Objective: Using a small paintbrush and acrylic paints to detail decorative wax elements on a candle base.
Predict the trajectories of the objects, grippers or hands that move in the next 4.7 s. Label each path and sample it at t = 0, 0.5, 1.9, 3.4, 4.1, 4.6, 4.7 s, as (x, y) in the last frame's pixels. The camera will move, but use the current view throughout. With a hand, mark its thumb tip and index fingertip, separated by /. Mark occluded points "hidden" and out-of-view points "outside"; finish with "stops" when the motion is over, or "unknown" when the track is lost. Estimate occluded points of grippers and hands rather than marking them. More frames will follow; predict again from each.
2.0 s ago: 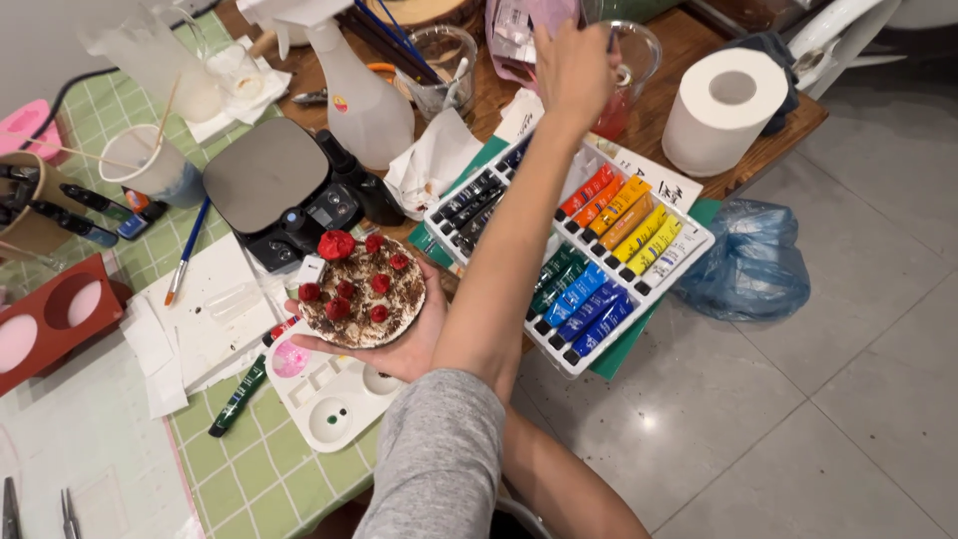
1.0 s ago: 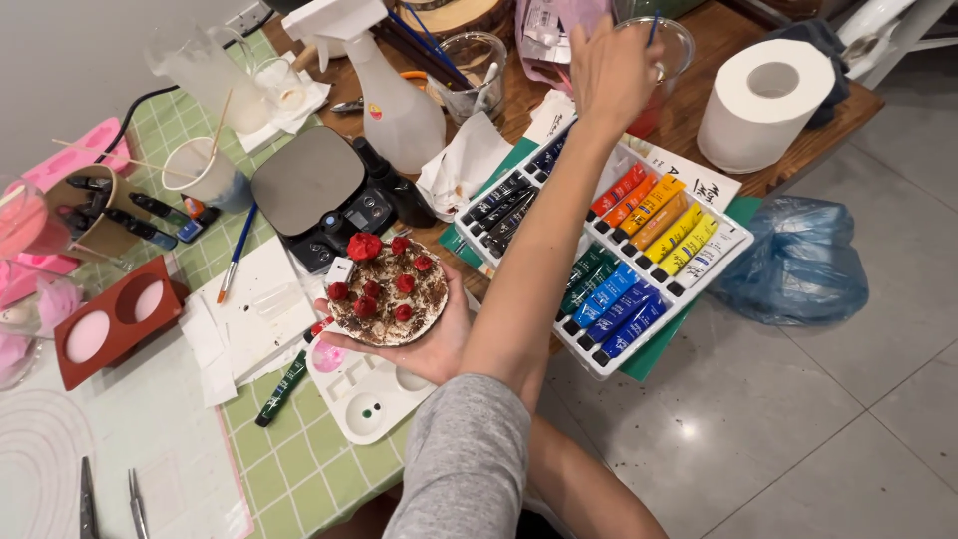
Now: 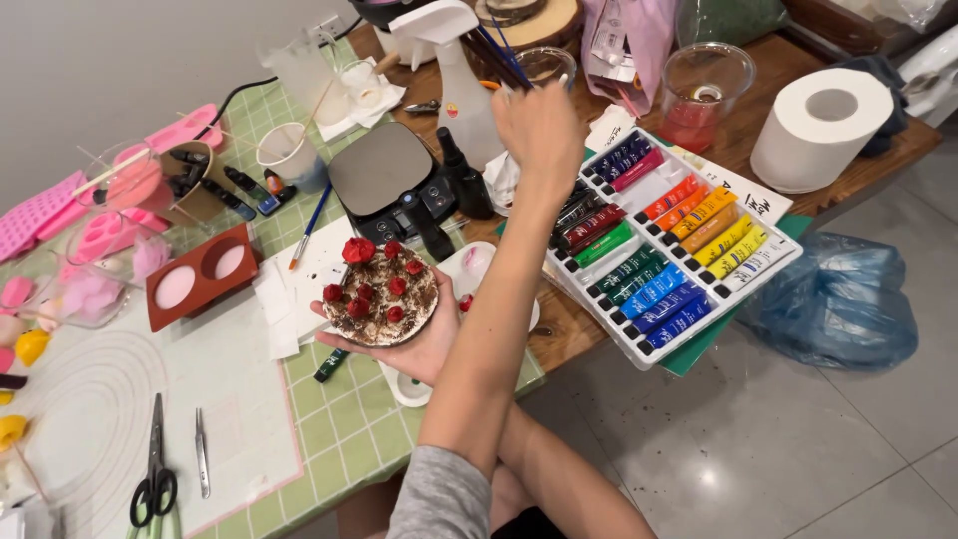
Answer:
cake-shaped candle with red roses: (380, 295) (376, 302) (383, 365) (351, 365) (363, 360) stops
thin blue paintbrush: hidden hidden (299, 324) (422, 364) (295, 482) (284, 471) (275, 479)
left hand: (556, 108)/(557, 110) (537, 139)/(531, 140) (312, 308)/(323, 306) (430, 354)/(424, 362) (296, 474)/(318, 452) (275, 463)/(303, 454) (271, 468)/(299, 457)
right hand: (429, 259)/(353, 252) (422, 267)/(349, 266) (399, 328)/(326, 341) (382, 330)/(319, 339) (395, 328)/(335, 331) stops

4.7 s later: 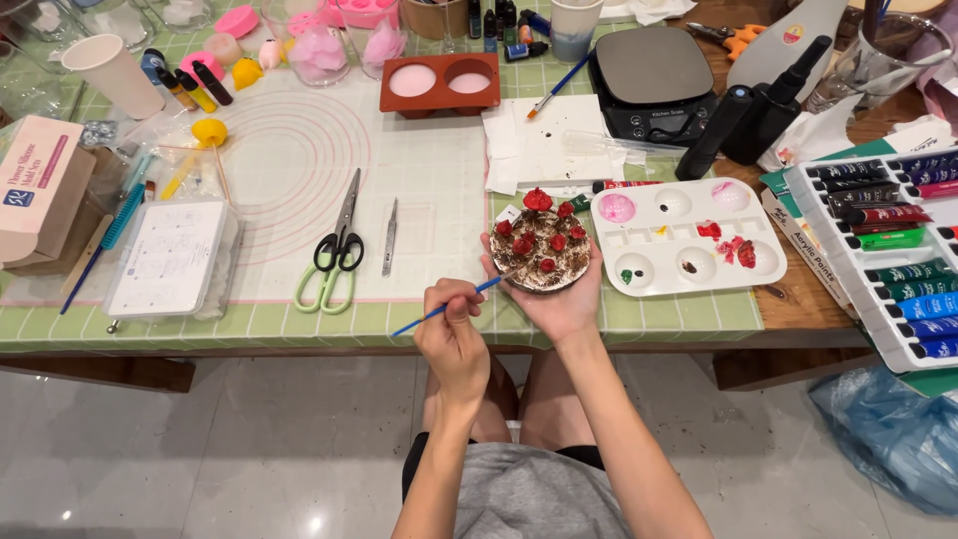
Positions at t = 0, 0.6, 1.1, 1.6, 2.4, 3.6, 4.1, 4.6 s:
cake-shaped candle with red roses: (540, 247) (540, 246) (541, 248) (540, 247) (541, 248) (501, 261) (495, 245) (495, 249)
thin blue paintbrush: (452, 302) (473, 304) (472, 303) (433, 293) (455, 292) (403, 326) (390, 339) (375, 340)
left hand: (461, 291)/(474, 296) (486, 287)/(489, 293) (484, 286)/(486, 293) (428, 286)/(445, 290) (466, 281)/(474, 285) (400, 315)/(421, 317) (379, 333)/(402, 330) (356, 335)/(383, 332)
right hand: (587, 232)/(526, 207) (589, 232)/(525, 207) (587, 233)/(526, 207) (588, 233)/(522, 208) (588, 234)/(524, 209) (541, 231)/(491, 221) (537, 228)/(497, 211) (545, 231)/(505, 220)

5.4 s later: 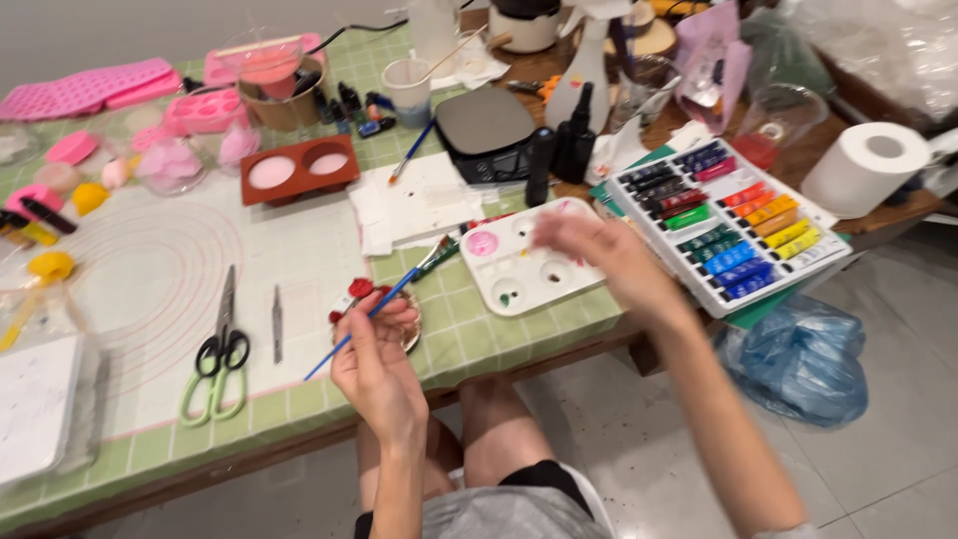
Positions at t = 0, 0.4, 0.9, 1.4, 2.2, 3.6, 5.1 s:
thin blue paintbrush: (374, 310) (468, 266) (473, 258) (466, 260) (477, 258) (597, 231) (572, 215)
black paint tube: (645, 172) (645, 172) (636, 179) (658, 182) (644, 221) (639, 235) (599, 234)
left hand: (352, 319)/(375, 299) (450, 270)/(467, 257) (458, 260)/(474, 251) (451, 261)/(468, 253) (489, 240)/(512, 244) (591, 230)/(615, 210) (578, 214)/(565, 230)
right hand: (564, 229)/(540, 218) (667, 166)/(650, 152) (659, 183)/(639, 173) (648, 189)/(644, 172) (647, 238)/(637, 211) (631, 254)/(617, 222) (588, 244)/(588, 219)

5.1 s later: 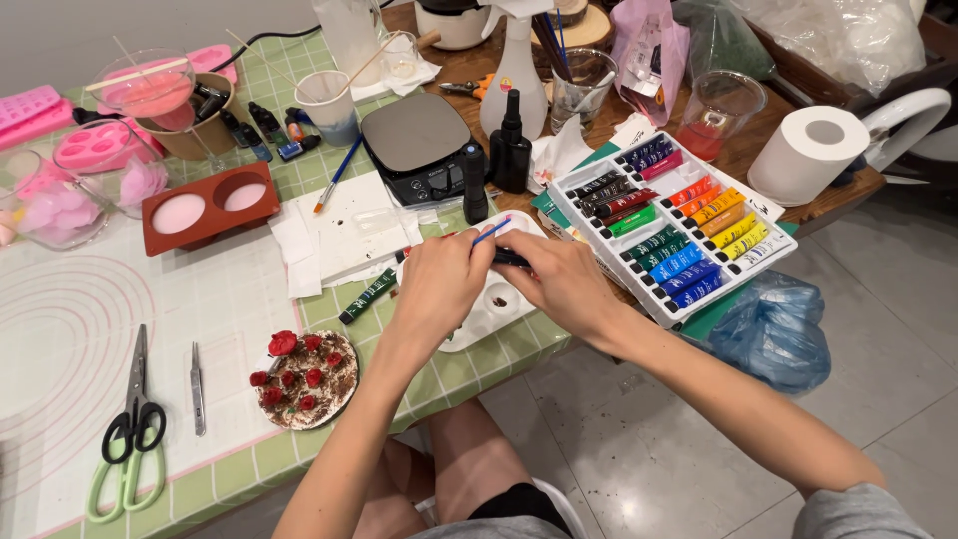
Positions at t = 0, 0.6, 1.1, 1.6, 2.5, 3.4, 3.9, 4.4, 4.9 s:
thin blue paintbrush: (482, 237) (490, 233) (489, 235) (475, 214) (441, 203) (432, 203) (461, 223) (482, 220) (483, 220)
black paint tube: (510, 258) (518, 255) (519, 255) (497, 239) (466, 308) (485, 273) (517, 246) (531, 251) (527, 256)
left hand: (485, 236)/(478, 252) (500, 227)/(482, 238) (495, 237)/(485, 234) (487, 200)/(479, 241) (459, 181)/(446, 198) (458, 208)/(454, 197) (497, 233)/(480, 228) (513, 237)/(503, 224) (509, 246)/(511, 226)
right hand: (498, 270)/(496, 242) (499, 264)/(504, 239) (503, 260)/(507, 237) (503, 243)/(504, 222) (476, 320)/(472, 300) (481, 283)/(473, 267) (509, 253)/(508, 232) (522, 258)/(522, 236) (522, 262)/(527, 247)

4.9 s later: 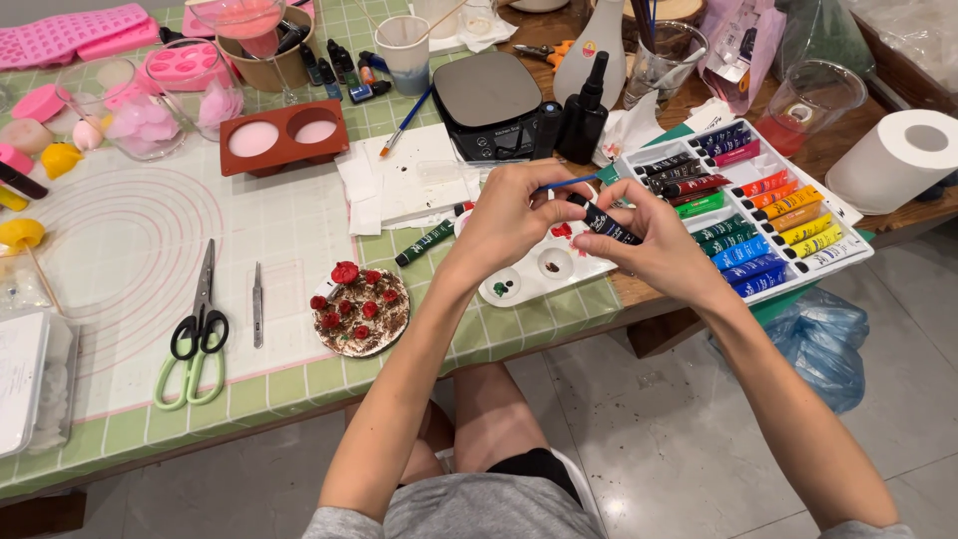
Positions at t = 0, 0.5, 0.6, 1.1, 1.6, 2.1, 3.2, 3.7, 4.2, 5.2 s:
thin blue paintbrush: (560, 184) (557, 185) (553, 183) (549, 187) (473, 262) (470, 289) (500, 266) (502, 259) stops
black paint tube: (605, 223) (603, 222) (593, 212) (599, 236) (666, 165) (657, 176) stops
left hand: (581, 214)/(587, 194) (580, 212)/(584, 191) (578, 210)/(584, 191) (574, 202)/(578, 184) (480, 240)/(496, 248) (489, 283)/(479, 291) (519, 272)/(504, 274) (521, 271)/(503, 272) (518, 272)/(506, 270) (513, 263)/(503, 264)
right hand: (589, 233)/(595, 220) (583, 230)/(594, 217) (593, 220)/(590, 232) (599, 222)/(589, 242) (670, 171)/(669, 158) (602, 262)/(593, 253) (439, 333)/(424, 323) (454, 352)/(446, 340) (524, 320)/(536, 309) (522, 321)/(534, 313)

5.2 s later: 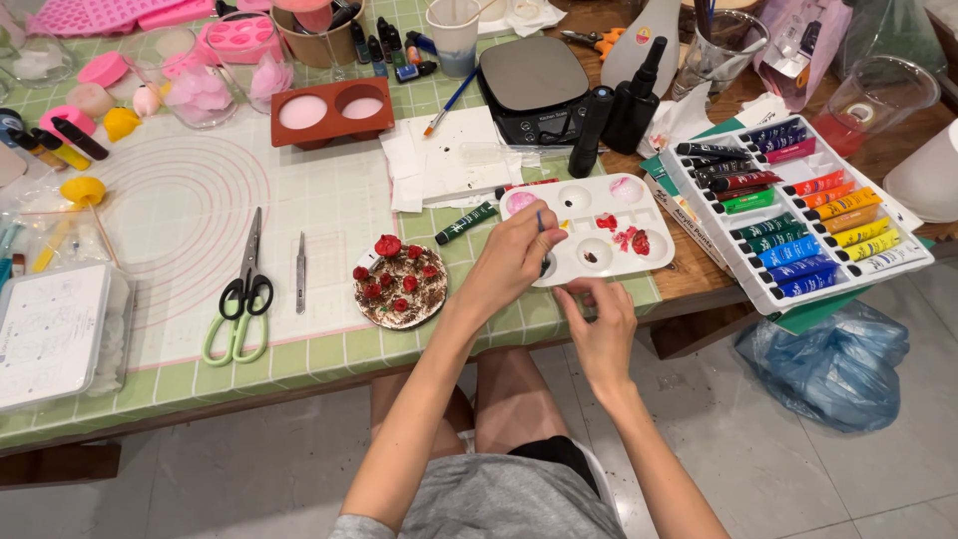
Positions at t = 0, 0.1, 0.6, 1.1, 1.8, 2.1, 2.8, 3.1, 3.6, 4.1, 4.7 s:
thin blue paintbrush: (540, 228) (537, 225) (541, 224) (542, 225) (502, 228) (521, 222) (544, 241) (530, 237) (531, 230) (519, 224) (501, 211)
left hand: (559, 232)/(547, 234) (557, 233)/(545, 233) (558, 232)/(544, 231) (560, 232)/(546, 232) (519, 228)/(513, 228) (540, 233)/(526, 230) (555, 249)/(546, 243) (545, 246)/(539, 245) (546, 236)/(536, 237) (538, 225)/(528, 232) (520, 213)/(514, 217)

